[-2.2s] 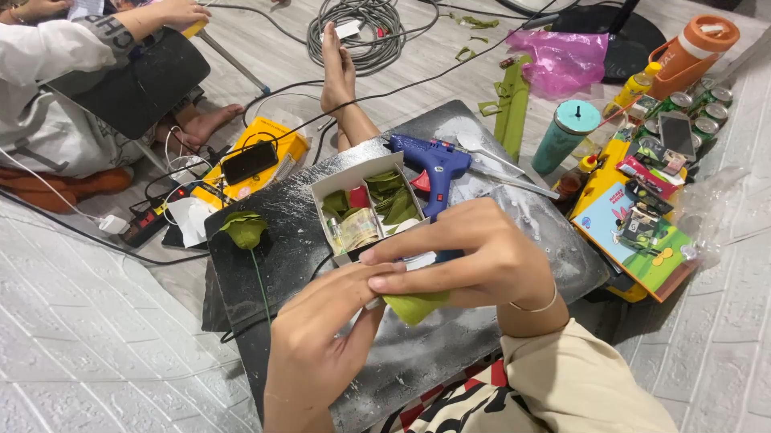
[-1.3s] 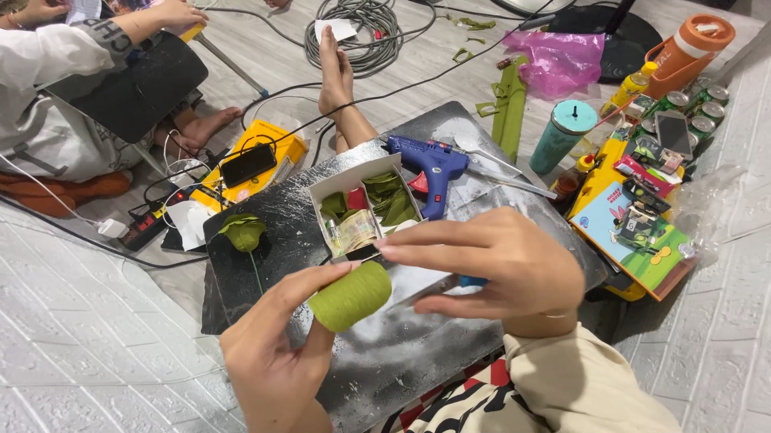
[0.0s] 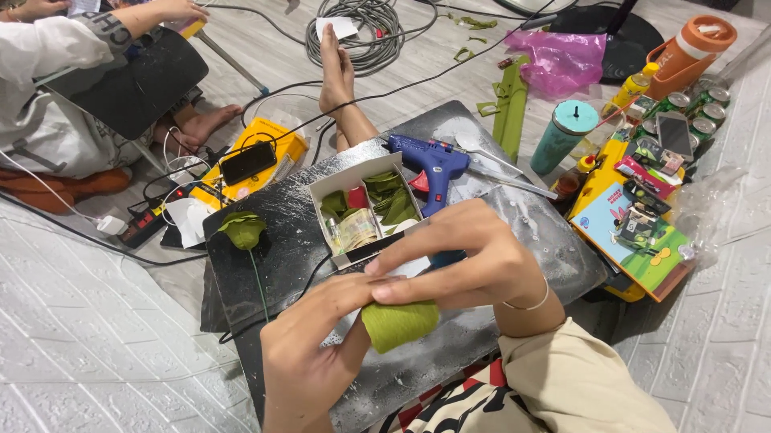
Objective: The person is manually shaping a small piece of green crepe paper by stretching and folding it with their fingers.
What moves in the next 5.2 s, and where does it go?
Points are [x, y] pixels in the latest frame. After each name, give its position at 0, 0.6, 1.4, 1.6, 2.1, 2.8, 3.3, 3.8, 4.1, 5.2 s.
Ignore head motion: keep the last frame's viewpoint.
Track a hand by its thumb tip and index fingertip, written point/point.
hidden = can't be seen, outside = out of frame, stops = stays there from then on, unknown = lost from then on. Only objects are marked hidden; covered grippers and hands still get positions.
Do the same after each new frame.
green crepe paper petal: [400, 324] [347, 281] [431, 313] [440, 301] [375, 291] [414, 310] [417, 306] [423, 308] [409, 299] [400, 313]
left hand: [388, 317]/[381, 290] [350, 292]/[334, 255] [401, 310]/[407, 285] [413, 308]/[423, 281] [368, 303]/[367, 266] [387, 316]/[395, 284] [390, 312]/[398, 275] [397, 309]/[399, 286] [381, 305]/[387, 270] [387, 312]/[387, 280]
right hand: [392, 298]/[384, 299] [466, 322]/[472, 287] [412, 284]/[417, 283] [439, 282]/[441, 284] [443, 300]/[438, 265] [426, 288]/[397, 277] [442, 283]/[429, 260] [403, 296]/[385, 286] [384, 263]/[399, 271] [404, 286]/[389, 285]

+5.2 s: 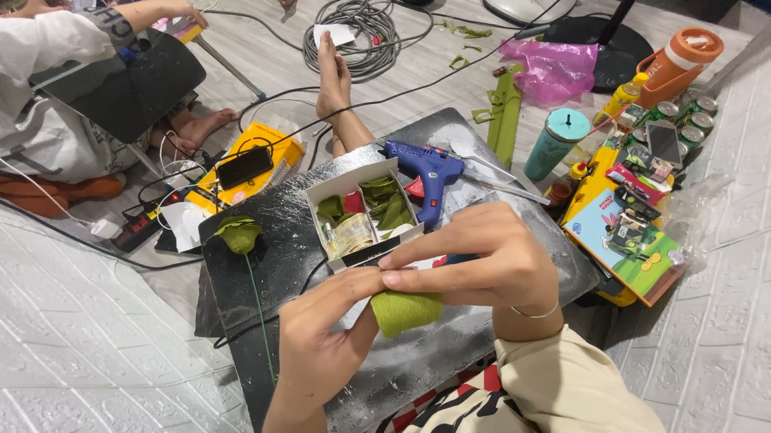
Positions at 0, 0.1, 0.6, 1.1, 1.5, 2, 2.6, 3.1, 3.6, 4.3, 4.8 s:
green crepe paper petal: [405, 310] [401, 308] [391, 284] [400, 300] [399, 306] [393, 291] [403, 310] [409, 321] [412, 322] [413, 325] [414, 315]
left hand: [390, 310]/[392, 278] [390, 310]/[388, 277] [388, 305]/[398, 267] [390, 310]/[399, 271] [377, 314]/[385, 277] [382, 306]/[394, 276] [380, 314]/[383, 278] [386, 321]/[387, 288] stops
right hand: [409, 284]/[395, 283] [407, 288]/[390, 280] [415, 269]/[421, 283] [433, 287]/[392, 259] [409, 285]/[382, 275] [401, 270]/[400, 272] [401, 294]/[373, 286] [402, 294]/[377, 297] [407, 299]/[385, 297] [407, 294]/[384, 301] [414, 300]/[385, 288]

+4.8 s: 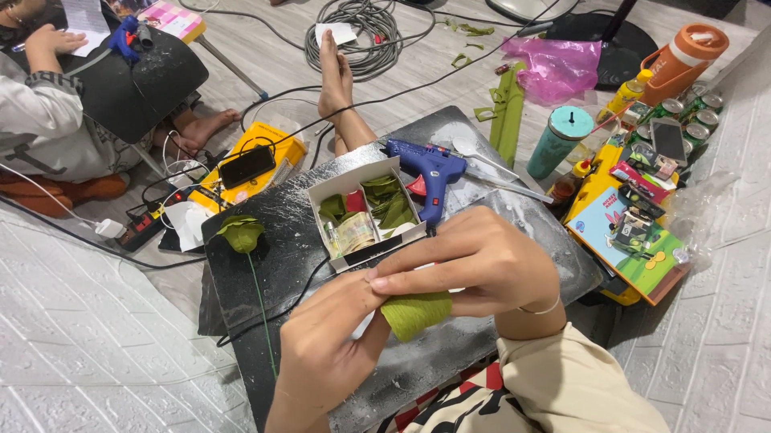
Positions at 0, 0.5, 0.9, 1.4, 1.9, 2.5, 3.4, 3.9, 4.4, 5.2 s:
green crepe paper petal: [414, 314] [423, 332] [426, 337] [412, 317] [394, 291] [411, 307] [413, 303] [413, 303] [383, 280] [387, 300]
left hand: [390, 310]/[392, 288] [396, 322]/[395, 309] [405, 330]/[401, 319] [386, 318]/[392, 288] [372, 310]/[385, 265] [381, 317]/[387, 281] [382, 307]/[385, 278] [383, 302]/[384, 276] [378, 296]/[386, 263] [371, 300]/[370, 279]
right hand: [414, 298]/[386, 286] [420, 303]/[396, 307] [424, 307]/[401, 315] [408, 295]/[393, 288] [481, 276]/[481, 279] [392, 284]/[386, 287] [396, 294]/[380, 291] [380, 283]/[381, 284] [391, 258]/[396, 260] [381, 290]/[371, 282]

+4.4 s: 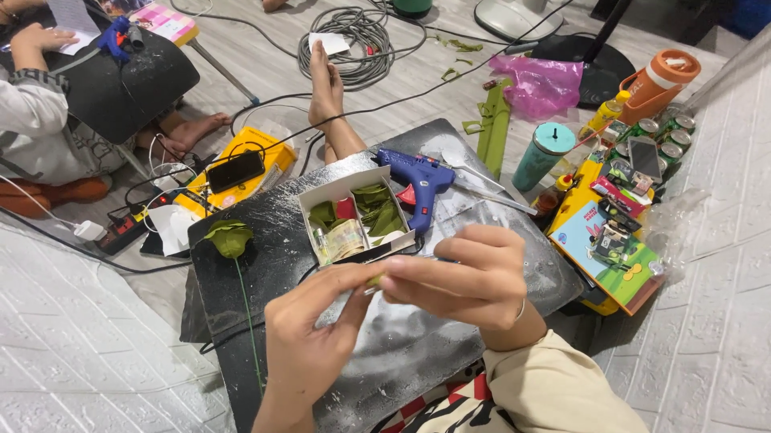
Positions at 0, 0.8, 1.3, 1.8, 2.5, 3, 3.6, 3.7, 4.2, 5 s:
green crepe paper petal: [377, 283] [382, 303] [347, 277] [268, 286] [367, 301] [385, 313] [395, 320] [391, 315] [370, 294] [390, 322]
left hand: [372, 299]/[380, 267] [366, 302]/[365, 282] [330, 290]/[332, 256] [281, 288]/[233, 233] [357, 305]/[362, 273] [353, 319]/[373, 280] [368, 334]/[376, 319] [368, 328]/[379, 312] [359, 317]/[365, 298] [381, 332]/[389, 305]
right hand: [386, 262]/[391, 264] [376, 293]/[366, 284] [395, 272]/[397, 259] [380, 284]/[356, 239] [392, 306]/[371, 260] [376, 299]/[350, 293] [388, 304]/[361, 305] [380, 300]/[365, 296] [412, 320]/[380, 256] [386, 301]/[368, 299]

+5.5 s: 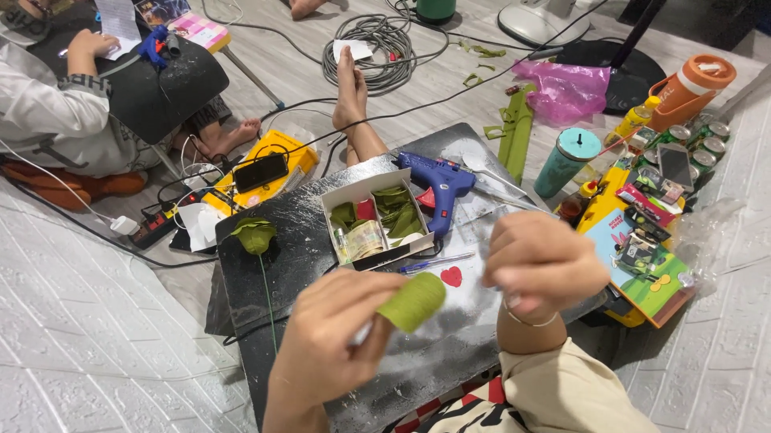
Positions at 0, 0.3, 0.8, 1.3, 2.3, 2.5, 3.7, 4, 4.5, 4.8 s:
green crepe paper petal: [412, 302] [415, 306] [441, 312] [424, 312] [427, 317] [431, 310] [420, 313] [405, 307] [422, 317] [428, 310]
left hand: [393, 313]/[409, 294] [399, 321]/[390, 323] [412, 334]/[415, 312] [400, 316]/[390, 322] [404, 328]/[410, 321] [411, 319]/[415, 311] [399, 333]/[417, 302] [387, 324]/[406, 287] [398, 326]/[407, 305] [403, 331]/[423, 302]
right hand: [512, 298]/[495, 278] [422, 320]/[392, 271] [428, 328]/[393, 308] [406, 301]/[390, 296] [446, 306]/[416, 293] [454, 300]/[426, 282] [444, 290]/[450, 277] [435, 330]/[413, 276] [401, 299]/[387, 295] [447, 309]/[446, 281]

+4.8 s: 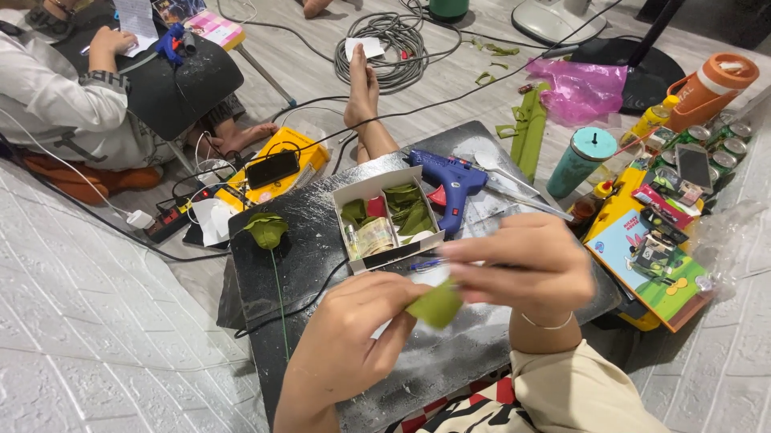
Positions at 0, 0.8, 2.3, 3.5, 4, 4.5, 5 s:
green crepe paper petal: [435, 303] [443, 281] [419, 307] [431, 295] [439, 320] [426, 300] [426, 298]
left hand: [410, 324]/[430, 295] [406, 316]/[415, 297] [397, 326]/[418, 280] [415, 320]/[431, 290] [416, 328]/[422, 307] [409, 319]/[425, 288] [416, 319]/[424, 304]
right hand: [454, 302]/[453, 274] [402, 296]/[400, 286] [461, 318]/[436, 258] [459, 287]/[464, 271] [429, 307]/[406, 298] [493, 310]/[499, 262] [436, 286]/[428, 279]

